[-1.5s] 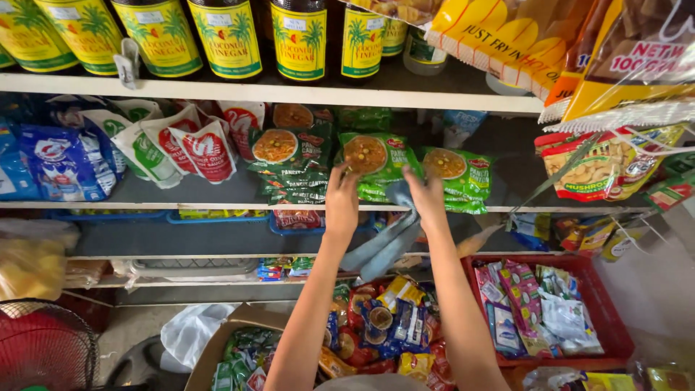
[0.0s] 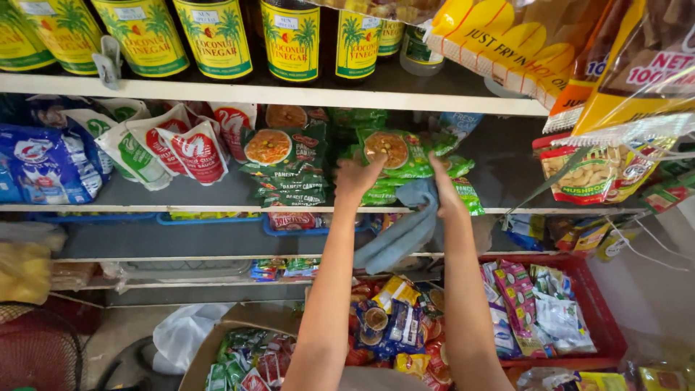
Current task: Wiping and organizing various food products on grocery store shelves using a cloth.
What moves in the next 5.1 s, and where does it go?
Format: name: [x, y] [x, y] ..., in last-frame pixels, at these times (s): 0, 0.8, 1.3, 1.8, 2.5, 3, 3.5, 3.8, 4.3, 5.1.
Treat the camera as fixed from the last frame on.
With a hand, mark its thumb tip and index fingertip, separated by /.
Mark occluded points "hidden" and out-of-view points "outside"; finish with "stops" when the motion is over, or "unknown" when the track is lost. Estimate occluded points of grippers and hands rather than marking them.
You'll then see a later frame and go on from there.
blue-gray cloth: [402, 230] [399, 240] [399, 239] [381, 233] [386, 218] [387, 222] [386, 232] [377, 252] [378, 239] [463, 259]
stack of light green noodle packets: [395, 161] [384, 170] [364, 169] [361, 165] [358, 152] [353, 151] [354, 159] [355, 154] [359, 151] [366, 148]
pair of light green noodle packets: [463, 185] [463, 185] [463, 185] [463, 185] [463, 185] [463, 185] [463, 185] [463, 185] [463, 185] [482, 169]
left hand: [387, 158]/[356, 152] [381, 195]/[342, 143] [369, 191]/[326, 145] [364, 189]/[329, 160] [363, 181]/[353, 150] [361, 172]/[355, 148] [359, 198]/[353, 181] [357, 191]/[352, 181] [361, 182]/[355, 178] [438, 168]/[431, 169]
right hand: [431, 154]/[423, 168] [409, 192]/[425, 165] [373, 200]/[392, 166] [382, 192]/[391, 172] [393, 152]/[389, 152] [386, 152]/[396, 136] [386, 184]/[388, 175] [372, 193]/[369, 174] [374, 191]/[371, 175] [458, 196]/[474, 195]

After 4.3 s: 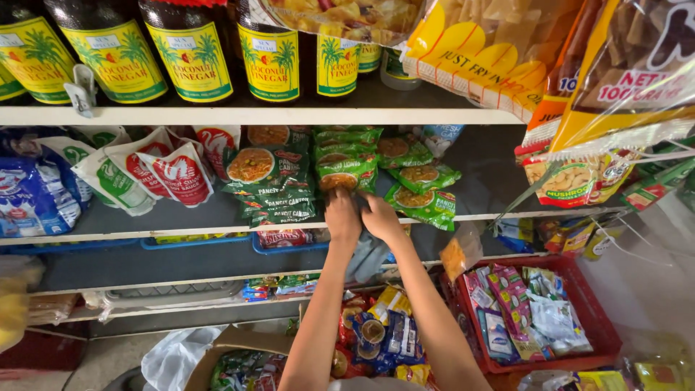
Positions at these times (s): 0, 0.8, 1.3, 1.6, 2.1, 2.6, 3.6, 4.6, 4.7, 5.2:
blue-gray cloth: [369, 254] [455, 271] [413, 277] [431, 293] [420, 246] [410, 279] [395, 235] [392, 254] [389, 259] [388, 233]
pair of light green noodle packets: [424, 192] [450, 187] [445, 197] [424, 204] [413, 201] [383, 203] [371, 190] [383, 187] [379, 187] [357, 207]
left hand: [350, 198]/[344, 194] [426, 181]/[419, 182] [409, 204]/[397, 201] [400, 214]/[392, 208] [396, 208]/[382, 215] [354, 215]/[340, 189] [354, 214]/[341, 203] [365, 210]/[353, 172] [358, 209]/[351, 173] [360, 208]/[342, 167]
right hand: [364, 206]/[360, 190] [447, 208]/[463, 207] [428, 224]/[430, 222] [461, 180]/[460, 185] [424, 198]/[431, 199] [382, 217]/[394, 192] [395, 176]/[393, 165] [371, 200]/[379, 183] [369, 198]/[378, 184] [414, 174]/[412, 160]

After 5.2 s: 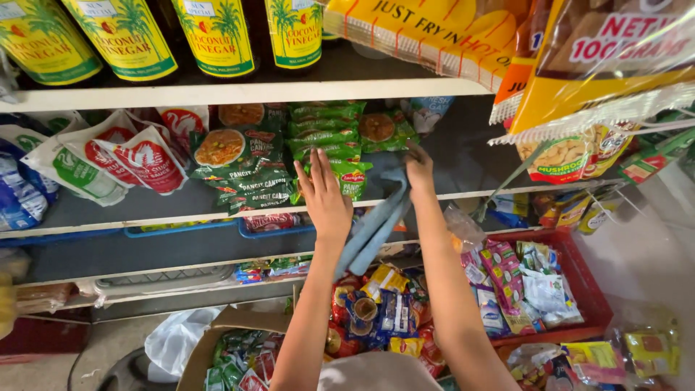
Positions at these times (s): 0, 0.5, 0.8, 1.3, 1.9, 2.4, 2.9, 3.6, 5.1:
blue-gray cloth: [377, 217] [397, 224] [415, 236] [414, 267] [401, 287] [357, 243] [372, 245] [351, 229] [391, 302]
light green noodle packet: [388, 130] [410, 148] [414, 169] [358, 192] [377, 224] [340, 143] [333, 142] [333, 124] hidden
left hand: [341, 195]/[319, 152] [339, 192]/[328, 164] [375, 217]/[359, 187] [363, 217]/[353, 200] [297, 207]/[337, 207] [325, 167]/[310, 157] [329, 179]/[324, 169] [333, 148]/[324, 137] [374, 301]/[376, 296]
right hand: [404, 155]/[402, 139] [422, 154]/[427, 146] [436, 175]/[438, 171] [424, 188]/[433, 167] [398, 206]/[411, 200] [360, 176]/[366, 158] [366, 182]/[356, 166] [360, 162]/[347, 142] [405, 301]/[412, 273]

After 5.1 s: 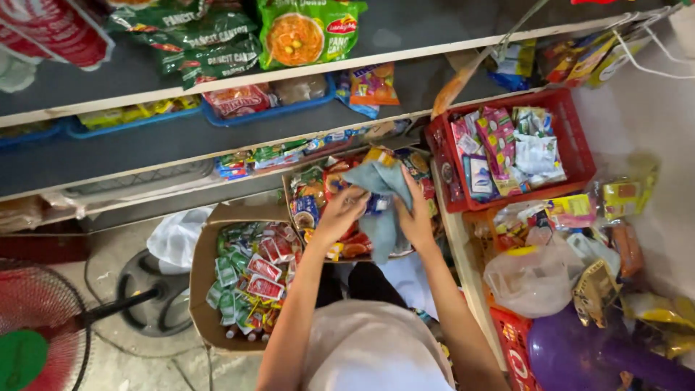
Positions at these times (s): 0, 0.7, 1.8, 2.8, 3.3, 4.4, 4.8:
blue-gray cloth: [381, 201] [349, 260] [336, 250] [273, 190] [296, 201] [292, 211] [308, 227]
dark green pancit canton packet: hidden hidden [318, 214] [302, 208] [338, 182] [282, 223] [285, 221]
left hand: [363, 202]/[365, 196] [338, 235]/[335, 218] [318, 222]/[321, 216] [295, 202]/[302, 191] [293, 202]/[316, 184] [257, 208]/[280, 191] [263, 204]/[300, 198]
right hand: [395, 197]/[403, 168] [332, 235]/[330, 223] [336, 227]/[318, 206] [298, 184]/[285, 161] [281, 216]/[261, 194] [311, 226]/[304, 196] [324, 244]/[325, 213]

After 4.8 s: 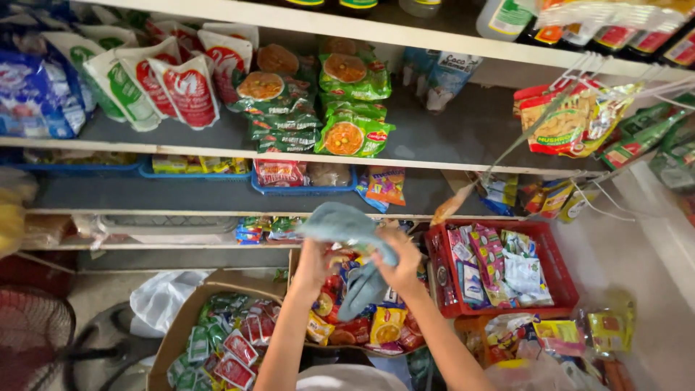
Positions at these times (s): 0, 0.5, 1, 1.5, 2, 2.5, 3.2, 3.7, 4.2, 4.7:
blue-gray cloth: [353, 244] [389, 238] [309, 244] [301, 214] [329, 250] [314, 237] [363, 203] [375, 196] [300, 192] [305, 229]
dark green pancit canton packet: [326, 245] [352, 236] [341, 223] [330, 220] [301, 238] [293, 236] [328, 233] [303, 225] [310, 239] [291, 231]
left hand: [315, 224]/[339, 231] [332, 233]/[328, 233] [309, 243]/[315, 224] [280, 239]/[307, 226] [291, 237]/[297, 229] [296, 236]/[297, 227] [262, 236]/[300, 214] [293, 231]/[296, 219] [283, 233]/[301, 217] [263, 233]/[286, 215]
right hand: [363, 260]/[368, 235] [434, 214]/[424, 226] [305, 250]/[286, 235] [309, 243]/[302, 221] [328, 206]/[322, 189] [308, 209]/[298, 193] [370, 189]/[365, 198] [405, 178]/[393, 176] [326, 194]/[318, 175] [327, 248]/[326, 238]

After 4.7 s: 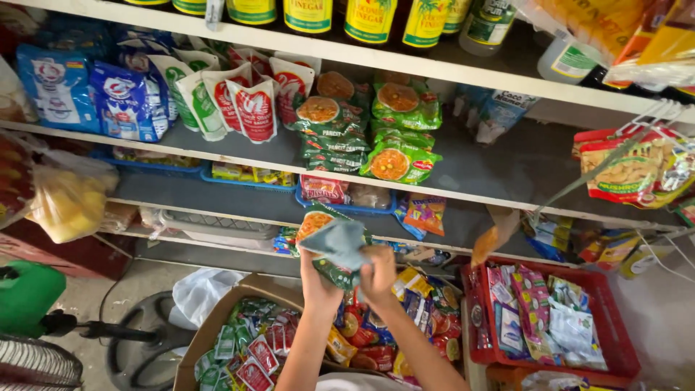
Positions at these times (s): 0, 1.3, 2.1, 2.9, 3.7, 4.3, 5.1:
blue-gray cloth: [340, 244] [349, 187] [354, 203] [402, 265] [435, 324] [426, 361] [436, 323]
dark green pancit canton packet: [326, 244] [336, 100] [339, 102] [343, 96] stops
left hand: [300, 244]/[323, 229] [308, 102]/[301, 102] [312, 104]/[309, 103] [391, 279]/[392, 265] [415, 312]/[412, 307] [431, 300]/[436, 315] [418, 283]/[416, 285]
right hand: [359, 265]/[359, 256] [361, 134]/[371, 117] [363, 156]/[377, 129] [413, 243]/[412, 241] [449, 312]/[454, 308] [434, 325]/[443, 325] [446, 296]/[449, 295]

